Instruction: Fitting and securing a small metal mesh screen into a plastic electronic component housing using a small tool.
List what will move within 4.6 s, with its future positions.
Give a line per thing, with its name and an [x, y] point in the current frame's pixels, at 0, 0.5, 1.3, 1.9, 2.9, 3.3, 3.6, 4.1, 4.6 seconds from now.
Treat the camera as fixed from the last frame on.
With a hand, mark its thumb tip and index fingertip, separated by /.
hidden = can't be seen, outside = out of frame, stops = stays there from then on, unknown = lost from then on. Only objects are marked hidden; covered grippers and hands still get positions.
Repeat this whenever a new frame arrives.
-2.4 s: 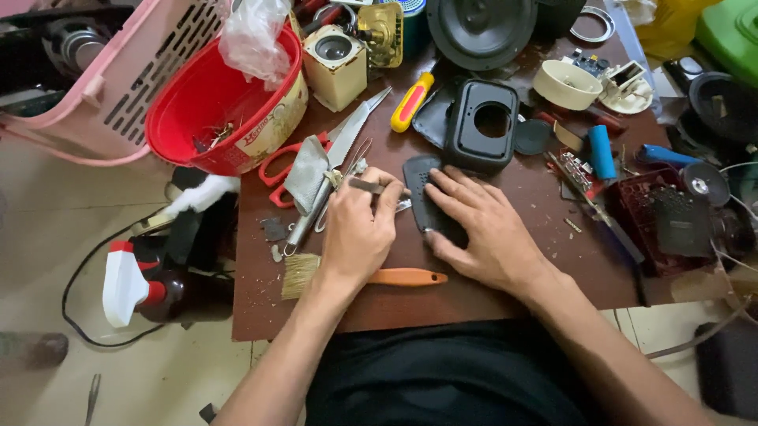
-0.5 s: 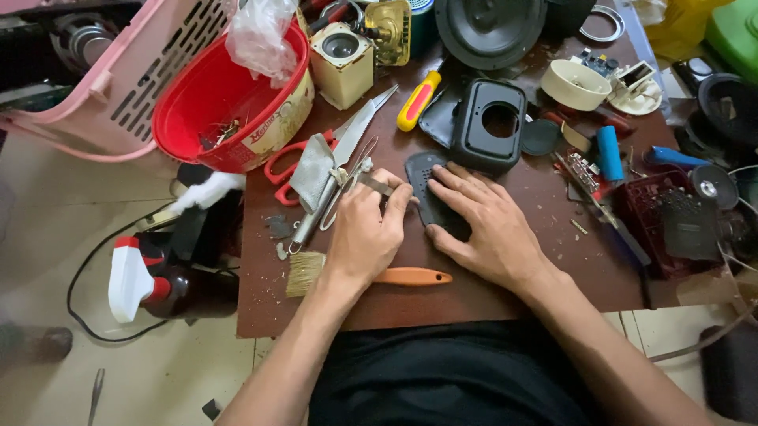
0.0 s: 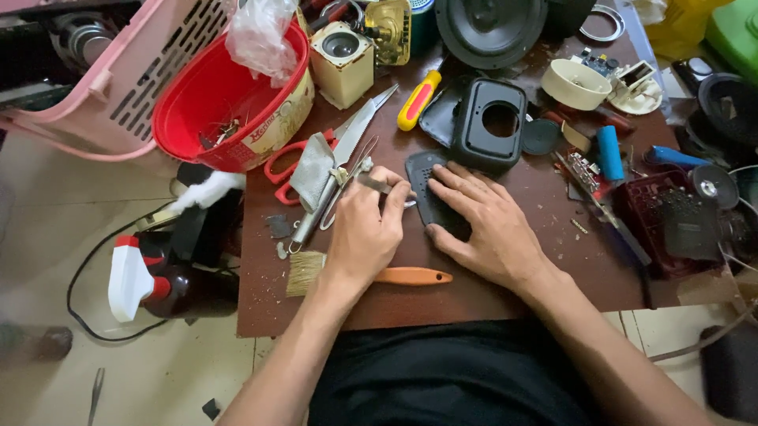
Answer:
right hand: [431, 232]/[428, 183] [432, 233]/[428, 184] [432, 232]/[427, 183] [433, 233]/[428, 184] [432, 233]/[427, 184] [431, 231]/[426, 182] [428, 216]/[422, 172] [434, 212]/[427, 181] [434, 211]/[427, 181]

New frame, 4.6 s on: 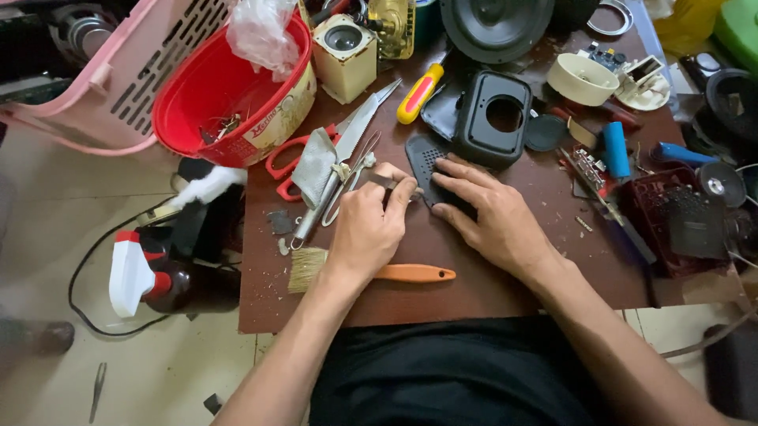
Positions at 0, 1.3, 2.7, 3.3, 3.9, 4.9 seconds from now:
metal tweezers: [391, 183] [393, 183] [389, 179] [386, 176] [389, 179] [376, 175]
left hand: [411, 179]/[412, 188] [415, 178]/[418, 186] [407, 174]/[409, 183] [405, 176]/[406, 182] [408, 176]/[408, 184] [399, 168]/[402, 172]
right hand: [437, 208]/[431, 178] [438, 209]/[433, 177] [439, 209]/[430, 178] [438, 210]/[431, 178] [438, 210]/[430, 179] [436, 212]/[434, 200]

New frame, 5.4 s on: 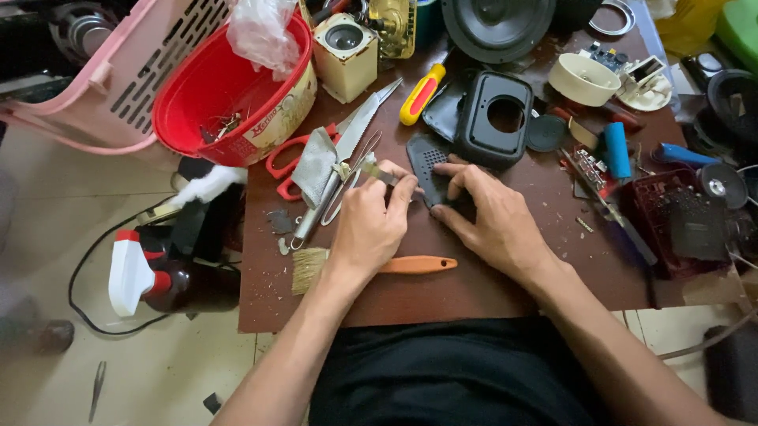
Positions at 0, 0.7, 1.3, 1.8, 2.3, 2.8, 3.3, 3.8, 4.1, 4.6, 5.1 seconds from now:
left hand: [413, 177]/[414, 183] [407, 175]/[409, 184] [414, 174]/[416, 185] [410, 178]/[411, 185] [406, 174]/[410, 182] [411, 176]/[413, 185] [410, 176]/[412, 184] [401, 164]/[406, 165] [412, 168]/[413, 167] [409, 172]/[412, 179] [402, 171]/[406, 180]
right hand: [437, 214]/[452, 199] [439, 213]/[451, 199] [439, 213]/[451, 200] [437, 213]/[450, 201] [437, 214]/[449, 202] [436, 212]/[450, 202] [437, 212]/[449, 203] [434, 215]/[430, 190] [436, 215]/[435, 203] [435, 215]/[444, 201] [433, 214]/[440, 192]

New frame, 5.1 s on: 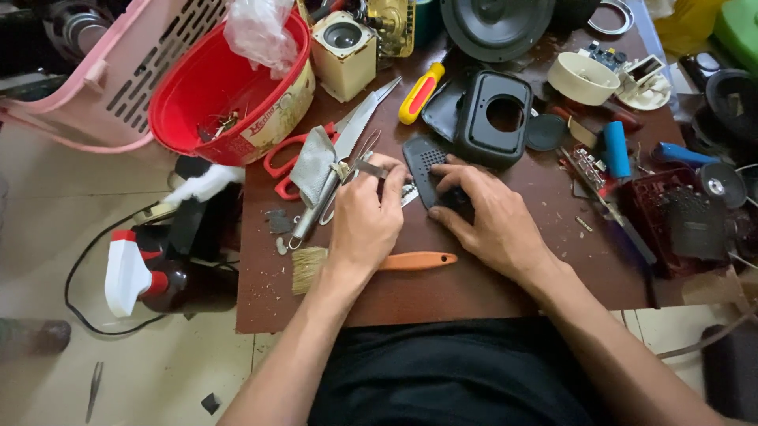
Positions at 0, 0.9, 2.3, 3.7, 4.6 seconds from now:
black perforated plastic panel: [434, 179] [435, 180] [434, 179] [457, 196] [453, 193]

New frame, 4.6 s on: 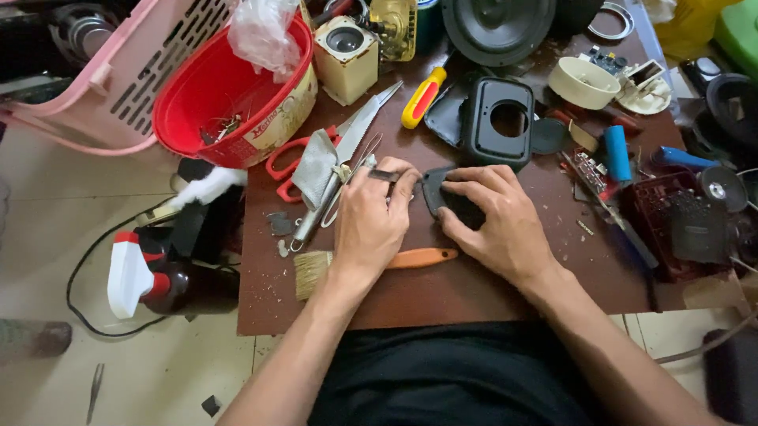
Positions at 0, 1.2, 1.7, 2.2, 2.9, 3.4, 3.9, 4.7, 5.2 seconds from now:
black perforated plastic panel: [454, 196] [452, 196] [451, 194] [452, 194] [455, 203] [459, 203] [460, 204] [461, 207] [466, 206]
metal tweezers: [392, 176] [404, 186] [437, 249] [440, 237] [425, 205] [415, 182] stops
taped wire loop tool: [354, 173] [354, 173] [354, 173] [354, 173] [354, 173] [364, 163] [372, 155] [375, 159] [442, 183]
orange-handled paintbrush: [386, 262] [386, 262] [368, 285] [374, 285] stops
left hand: [413, 171]/[413, 178] [422, 182]/[419, 185] [439, 216]/[435, 207] [438, 205]/[433, 207] [387, 194]/[412, 166] [367, 161]/[356, 153] [366, 164]/[355, 164] [368, 167]/[368, 168] [423, 184]/[428, 163]
right hand: [441, 212]/[444, 188] [440, 211]/[444, 187] [440, 213]/[442, 188] [443, 214]/[442, 189] [441, 201]/[455, 178] [448, 197]/[457, 176] [463, 186]/[463, 182] [447, 196]/[451, 184] [457, 199]/[474, 148]

